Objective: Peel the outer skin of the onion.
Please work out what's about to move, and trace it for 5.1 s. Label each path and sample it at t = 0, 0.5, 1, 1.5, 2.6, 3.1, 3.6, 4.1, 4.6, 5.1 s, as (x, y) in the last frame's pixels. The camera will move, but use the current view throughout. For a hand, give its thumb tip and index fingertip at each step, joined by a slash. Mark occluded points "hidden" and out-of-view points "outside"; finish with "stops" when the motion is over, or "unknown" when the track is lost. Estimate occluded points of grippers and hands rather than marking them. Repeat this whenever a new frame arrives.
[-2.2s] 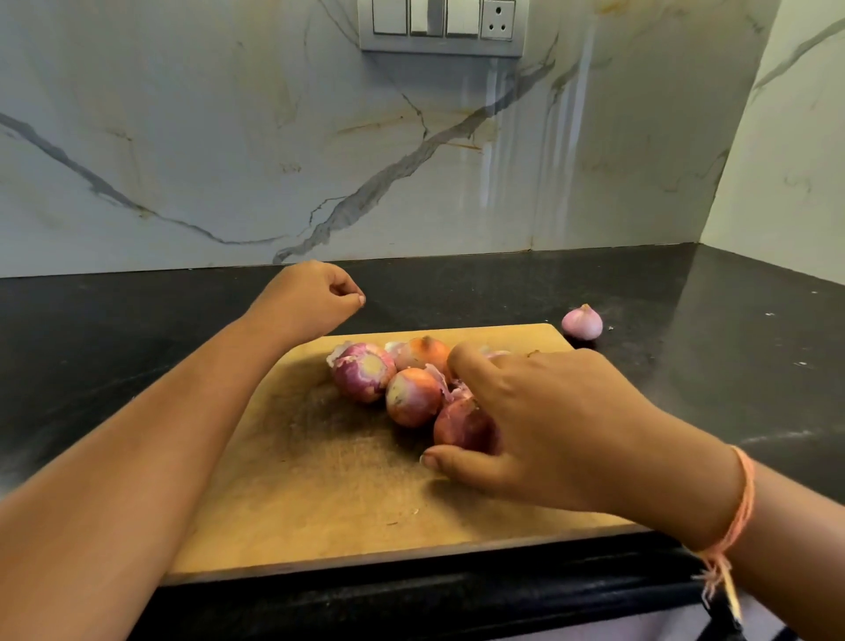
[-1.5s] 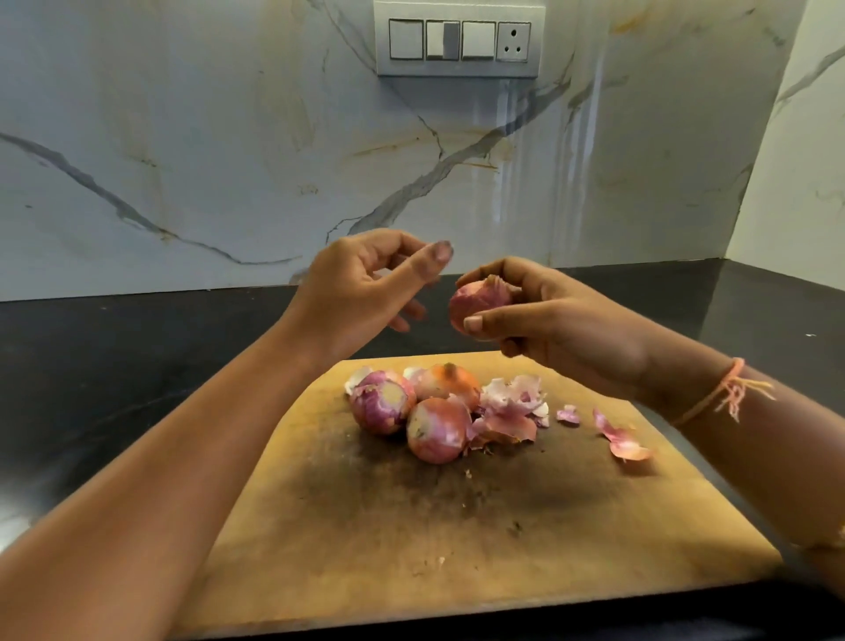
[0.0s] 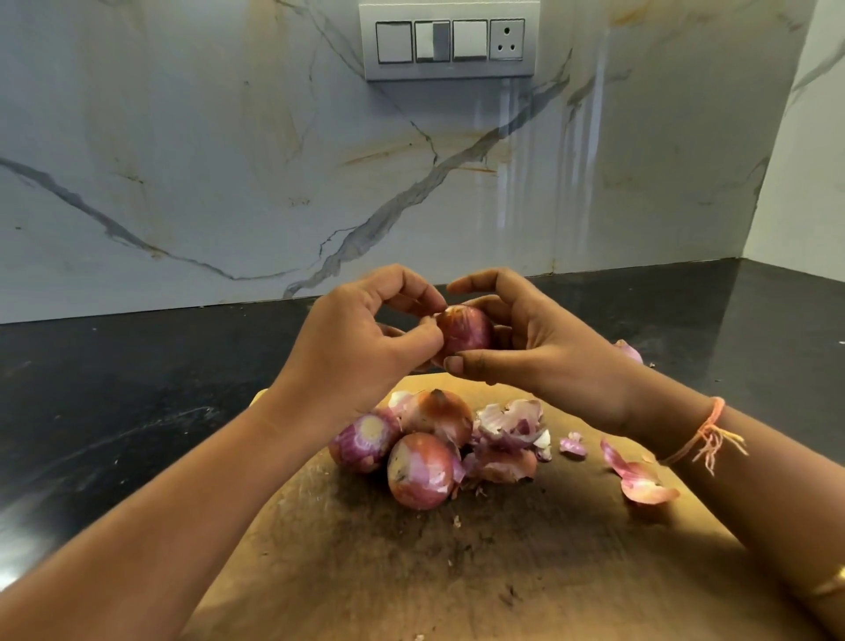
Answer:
small red onion: (463, 333) (464, 340) (460, 327) (463, 329) (466, 334) (463, 314) (472, 306) (470, 337) stops
left hand: (447, 323)/(454, 307) (458, 329)/(459, 326) (423, 300)/(431, 304) (404, 305)/(413, 307) (450, 321)/(452, 314) (411, 295)/(419, 302) (431, 336)/(445, 344) (458, 328)/(473, 301) (443, 315)/(458, 299) (393, 306)/(400, 312)
right hand: (448, 365)/(440, 294) (443, 373)/(443, 315) (467, 360)/(448, 302) (476, 367)/(447, 300) (443, 364)/(446, 322) (473, 344)/(451, 296) (488, 323)/(445, 285) (474, 342)/(449, 318) (481, 340)/(451, 326) (484, 343)/(437, 303)

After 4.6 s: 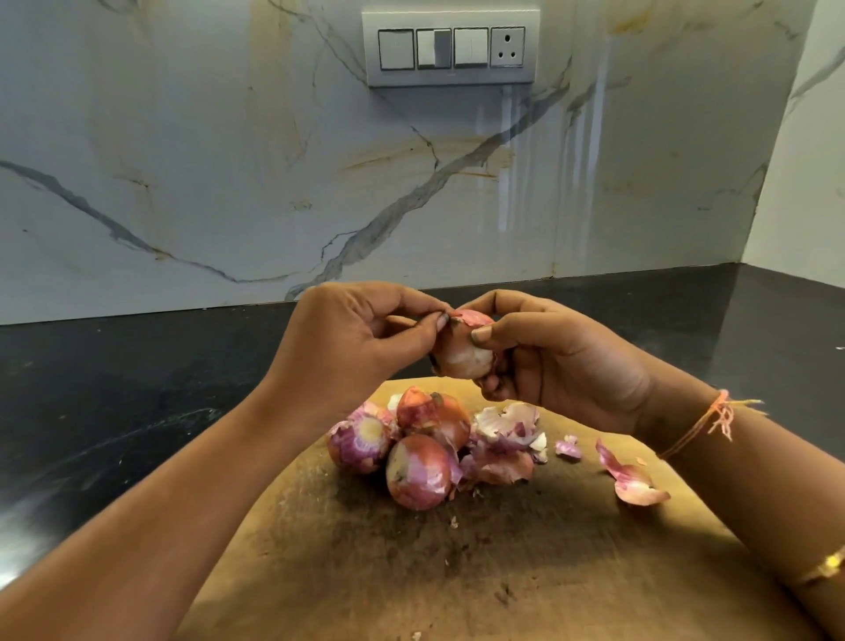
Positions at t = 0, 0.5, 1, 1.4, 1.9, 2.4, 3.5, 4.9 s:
small red onion: (463, 344) (463, 338) (468, 327) (467, 345) (465, 350) (466, 342) (447, 331) (454, 331)
left hand: (442, 320)/(456, 304) (393, 310)/(400, 317) (426, 353)/(440, 341) (453, 333)/(454, 321) (439, 331)/(452, 325) (449, 331)/(451, 310) (464, 366)/(454, 299) (439, 322)/(448, 299)
right hand: (478, 344)/(449, 330) (482, 348)/(436, 308) (486, 338)/(446, 311) (464, 348)/(453, 325) (469, 348)/(452, 333) (475, 341)/(451, 329) (488, 307)/(470, 325) (450, 347)/(427, 298)

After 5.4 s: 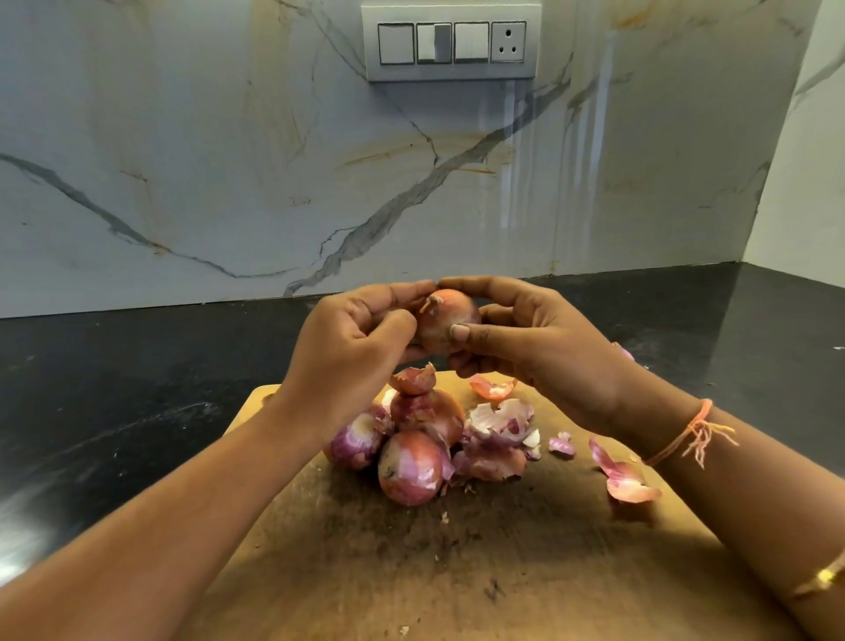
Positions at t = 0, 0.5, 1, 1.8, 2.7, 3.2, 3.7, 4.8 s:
small red onion: (446, 321) (455, 324) (456, 330) (462, 317) (468, 335) (472, 324) (474, 326) (464, 321)
left hand: (407, 316)/(442, 285) (424, 308)/(428, 304) (448, 322)/(453, 305) (387, 298)/(388, 303) (476, 375)/(452, 316) (476, 358)/(452, 323) (476, 356)/(440, 331) (433, 318)/(433, 324)
right hand: (455, 336)/(434, 289) (455, 329)/(436, 302) (448, 335)/(443, 306) (476, 323)/(451, 295) (477, 325)/(429, 324) (482, 314)/(437, 327) (490, 310)/(441, 324) (452, 341)/(449, 290)

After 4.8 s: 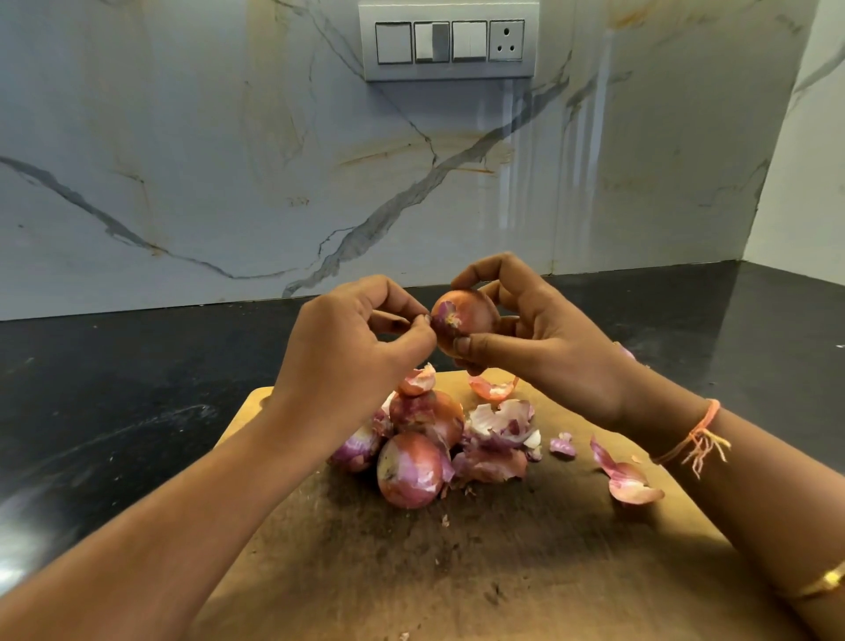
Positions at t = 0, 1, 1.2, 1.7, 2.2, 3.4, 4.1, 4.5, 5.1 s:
small red onion: (463, 321) (479, 340) (482, 337) (486, 328) (468, 330) (492, 328) (493, 328) (493, 325) (497, 312)
left hand: (432, 318)/(431, 324) (479, 373)/(471, 320) (479, 371)/(450, 328) (472, 351)/(444, 337) (445, 335)/(434, 309) (480, 352)/(473, 313) (478, 353)/(473, 314) (471, 342)/(460, 302) (456, 342)/(456, 333)
right hand: (451, 341)/(448, 290) (495, 321)/(457, 325) (496, 320)/(457, 325) (501, 316)/(462, 319) (475, 328)/(443, 309) (502, 306)/(468, 341) (502, 305)/(469, 350) (502, 304)/(469, 331) (514, 296)/(479, 306)

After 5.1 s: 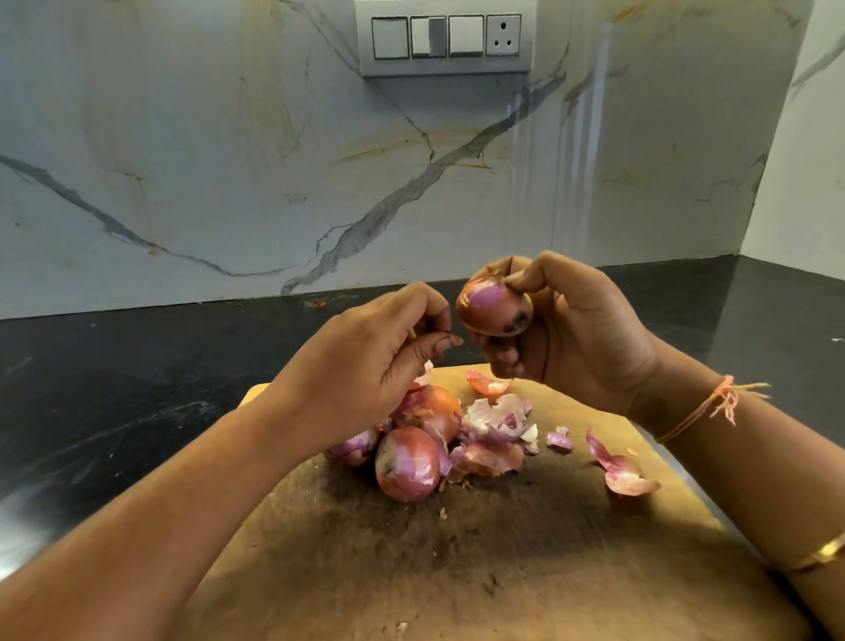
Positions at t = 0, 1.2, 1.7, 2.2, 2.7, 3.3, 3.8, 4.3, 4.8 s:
small red onion: (494, 307) (467, 320) (465, 329) (450, 325) (457, 319) (460, 321) (480, 331) stops
left hand: (453, 337)/(453, 328) (433, 310)/(449, 293) (450, 314)/(457, 305) (406, 283)/(417, 280) (444, 326)/(455, 296) (407, 313)/(436, 299) (479, 363)/(468, 305) (476, 366)/(454, 323) (477, 363)/(460, 331)
right hand: (510, 290)/(476, 301) (485, 321)/(447, 301) (458, 330)/(447, 310) (463, 330)/(438, 303) (458, 326)/(448, 295) (476, 322)/(446, 303) (497, 308)/(448, 324) (495, 309)/(448, 323) (492, 305)/(452, 313)

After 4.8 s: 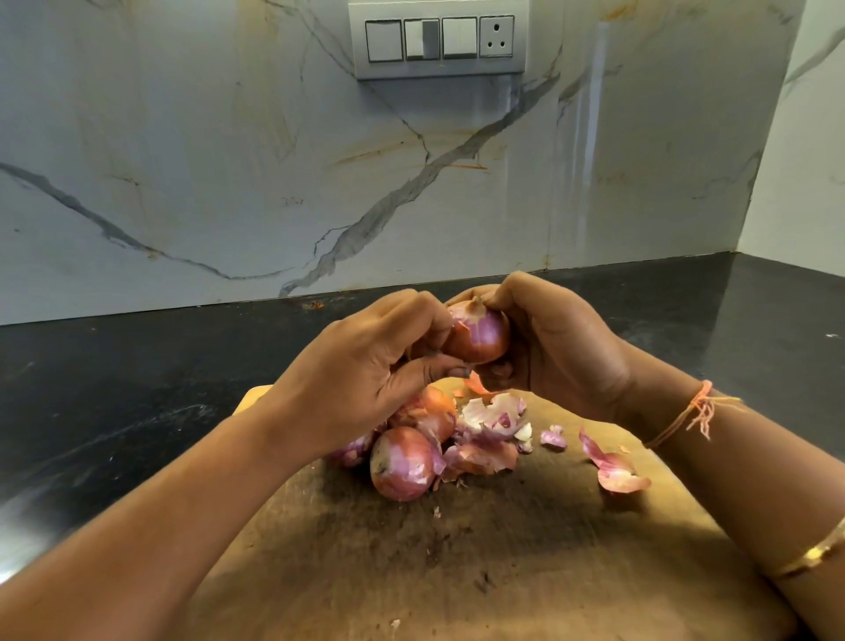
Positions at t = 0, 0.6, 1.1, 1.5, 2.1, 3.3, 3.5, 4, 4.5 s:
small red onion: (474, 332) (473, 328) (473, 325) (474, 317) (460, 315) (468, 312) (475, 320) stops
left hand: (468, 363)/(451, 332) (474, 352)/(466, 301) (469, 347)/(456, 303) (452, 344)/(447, 324) (433, 307)/(424, 318) (418, 315)/(408, 317) (457, 348)/(453, 299) (464, 347)/(459, 301) (471, 347)/(454, 299)
right hand: (483, 305)/(445, 314) (473, 293)/(455, 325) (475, 291)/(456, 324) (476, 287)/(451, 320) (477, 310)/(440, 293) (493, 294)/(439, 295) (490, 296)/(446, 305) (478, 294)/(453, 325) (479, 296)/(450, 326)

